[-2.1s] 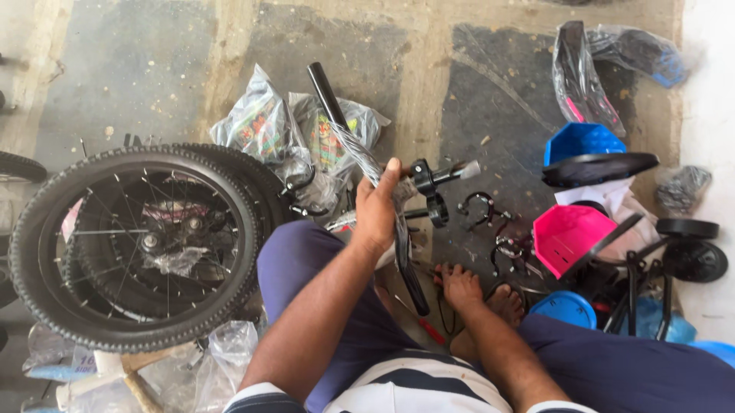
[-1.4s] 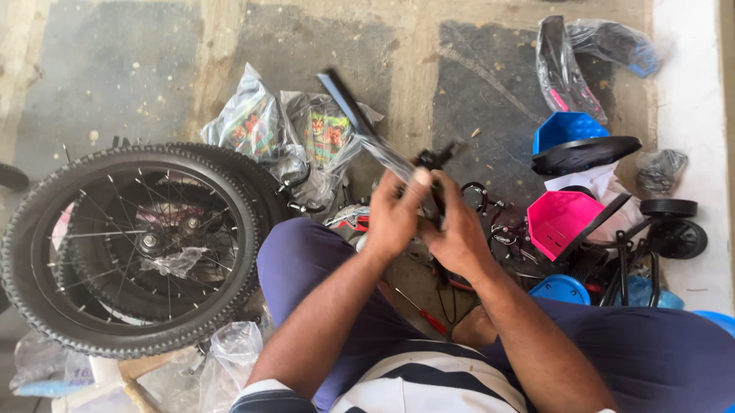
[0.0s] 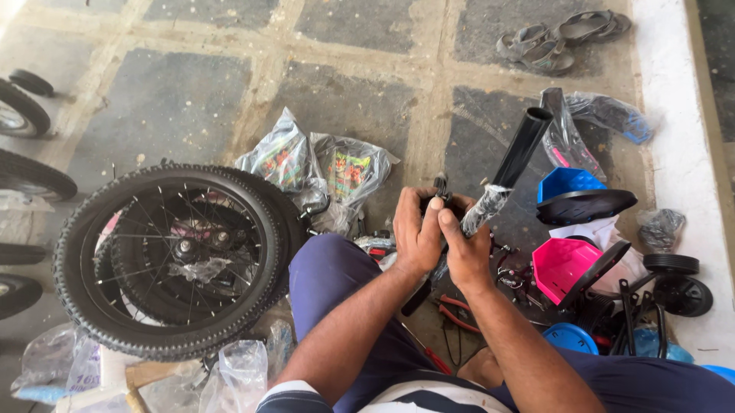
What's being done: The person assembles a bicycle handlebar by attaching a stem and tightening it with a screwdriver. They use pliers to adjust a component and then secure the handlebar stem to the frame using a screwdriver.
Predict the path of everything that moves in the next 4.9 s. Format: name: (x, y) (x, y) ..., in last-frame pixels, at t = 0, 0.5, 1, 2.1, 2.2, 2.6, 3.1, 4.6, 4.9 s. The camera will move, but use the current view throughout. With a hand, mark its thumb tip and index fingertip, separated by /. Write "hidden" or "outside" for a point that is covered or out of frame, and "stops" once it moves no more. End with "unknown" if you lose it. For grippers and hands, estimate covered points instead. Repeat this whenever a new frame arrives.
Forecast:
black handlebar with stem, partly plastic-wrapped: (469, 224) (489, 223) (510, 228) (494, 218) (494, 219) (530, 226) (513, 223) stops
black plastic ring clamp bracket: (441, 197) (452, 209) (469, 216) (456, 210) (456, 209) (483, 245) (483, 253) (471, 252) (463, 243)
left hand: (435, 201)/(432, 195) (439, 199)/(448, 195) (461, 215)/(462, 201) (456, 208)/(447, 205) (458, 206)/(450, 201) (485, 261)/(476, 217) (491, 264)/(483, 234) (488, 248)/(481, 206) (481, 257)/(485, 211)
right hand: (445, 214)/(444, 198) (475, 208)/(462, 203) (495, 212)/(475, 208) (470, 207)/(465, 202) (472, 207)/(467, 203) (503, 206)/(500, 213) (500, 190)/(499, 196) (533, 268)/(533, 257) (545, 268)/(552, 252)

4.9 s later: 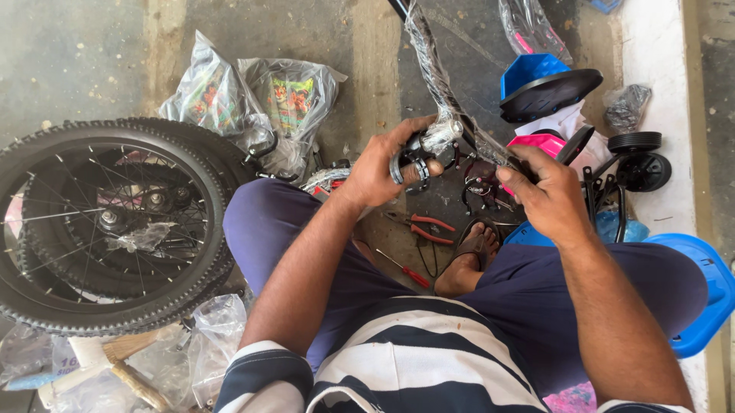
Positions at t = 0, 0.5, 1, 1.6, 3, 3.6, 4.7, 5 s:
black handlebar with stem, partly plastic-wrapped: (462, 124) (453, 105) (426, 98) (343, 87) (429, 127) (451, 185) (475, 132) (464, 134)
black plastic ring clamp bracket: (410, 161) (393, 128) (383, 145) (349, 147) (379, 139) (398, 154) (406, 135) (409, 138)
red-handled screwdriver: (407, 271) (407, 271) (407, 271) (407, 271) (521, 197) (495, 246) (515, 182) (511, 174)
left hand: (430, 173)/(429, 119) (409, 145)/(422, 132) (437, 168)/(430, 134) (409, 147)/(389, 126) (418, 156)/(392, 148) (413, 169)/(396, 151) (397, 161)/(418, 128) (408, 152)/(421, 129)
right hand: (500, 172)/(507, 153) (508, 161)/(518, 129) (499, 114)/(503, 80) (409, 237)/(411, 233) (499, 205)/(503, 173) (488, 213)/(456, 196) (487, 198)/(491, 188) (484, 189)/(489, 182)

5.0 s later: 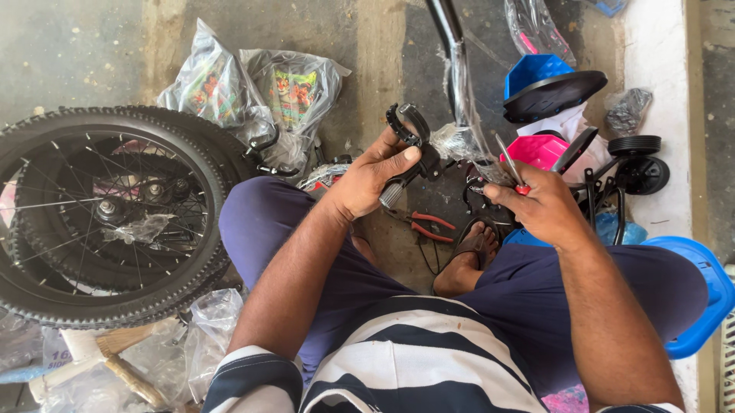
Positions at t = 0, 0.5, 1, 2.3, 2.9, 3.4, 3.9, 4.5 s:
black handlebar with stem, partly plastic-wrapped: (471, 135) (489, 117) (364, 156) (294, 198) (291, 199) (287, 198) (316, 206) (400, 171)
black plastic ring clamp bracket: (415, 138) (429, 88) (322, 112) (267, 171) (266, 174) (263, 175) (267, 153) (326, 144)
red-handled screwdriver: (518, 179) (504, 187) hidden (316, 254) (294, 251) (303, 257) (325, 223) (384, 205)
left hand: (414, 151)/(427, 128) (415, 161)/(422, 128) (335, 158)/(312, 129) (281, 213)/(244, 217) (279, 213)/(244, 219) (278, 216)/(242, 222) (297, 180)/(257, 191) (308, 160)/(299, 132)
right hand: (488, 191)/(493, 184) (473, 178)/(470, 172) (366, 229)/(367, 230) (348, 265)/(334, 236) (332, 255)/(321, 236) (336, 257)/(330, 240) (341, 232)/(337, 206) (399, 179)/(396, 149)

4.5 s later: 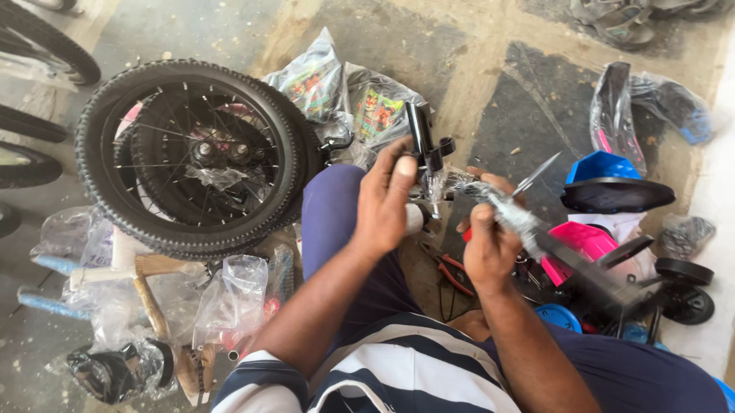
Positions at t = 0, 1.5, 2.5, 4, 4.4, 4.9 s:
black handlebar with stem, partly plastic-wrapped: (488, 197) (526, 220) (512, 221) (410, 223) (391, 228) (394, 220)
black plastic ring clamp bracket: (431, 155) (475, 234) (470, 225) (405, 246) (386, 250) (381, 255)
red-handled screwdriver: (505, 202) (557, 210) (529, 201) (450, 266) (431, 266) (430, 267)
left hand: (413, 162)/(410, 139) (464, 230)/(469, 240) (473, 246)/(484, 235) (406, 263)/(413, 244) (391, 267)/(394, 249) (419, 272)/(411, 249)
right hand: (487, 203)/(488, 178) (537, 216)/(520, 217) (515, 195)/(503, 197) (425, 270)/(437, 243) (408, 266)/(417, 252) (419, 267)/(414, 243)

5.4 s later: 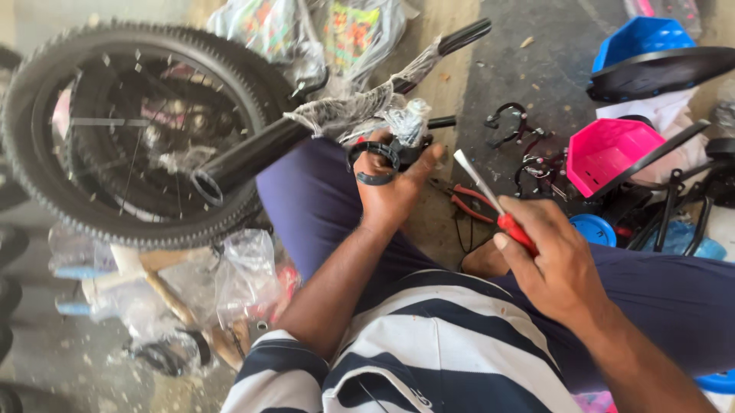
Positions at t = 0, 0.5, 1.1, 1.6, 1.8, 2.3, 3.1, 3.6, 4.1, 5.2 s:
black handlebar with stem, partly plastic-wrapped: (377, 101) (380, 106) (392, 112) (399, 115) (397, 118) (401, 121) (395, 125) stops
black plastic ring clamp bracket: (379, 159) (384, 164) (392, 173) (395, 176) stops
red-handled screwdriver: (502, 216) (475, 188) (483, 204) (486, 207) (484, 209) (491, 208) (492, 211) (489, 206) (491, 211) (485, 205)
left hand: (437, 152)/(418, 139) (435, 150)/(420, 139) (435, 156)/(419, 143) (440, 163)/(425, 147) (439, 163)/(423, 147) (440, 167)/(424, 153) (438, 166)/(420, 157) (438, 168)/(418, 159) (439, 169)/(423, 154) (438, 168)/(424, 153)
right hand: (499, 237)/(503, 201) (486, 212)/(483, 190) (491, 205)/(482, 189) (488, 228)/(496, 204) (491, 215)/(487, 203) (495, 228)/(497, 208) (493, 228)/(494, 206) (492, 224)/(488, 205) (490, 225)/(486, 206) (491, 228)/(493, 207)

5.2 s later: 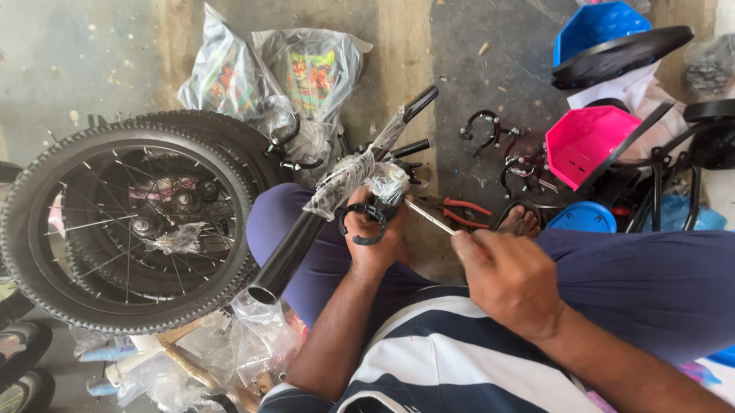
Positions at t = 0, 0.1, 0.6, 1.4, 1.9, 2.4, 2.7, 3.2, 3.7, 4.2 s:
right hand: (463, 253)/(459, 234) (464, 245)/(459, 229) (462, 249)/(463, 229) (466, 257)/(468, 235) (466, 246)/(459, 233) (462, 259)/(460, 234) (464, 248)/(460, 235) (464, 247)/(466, 233) (467, 248)/(463, 232) (466, 238)/(460, 225)

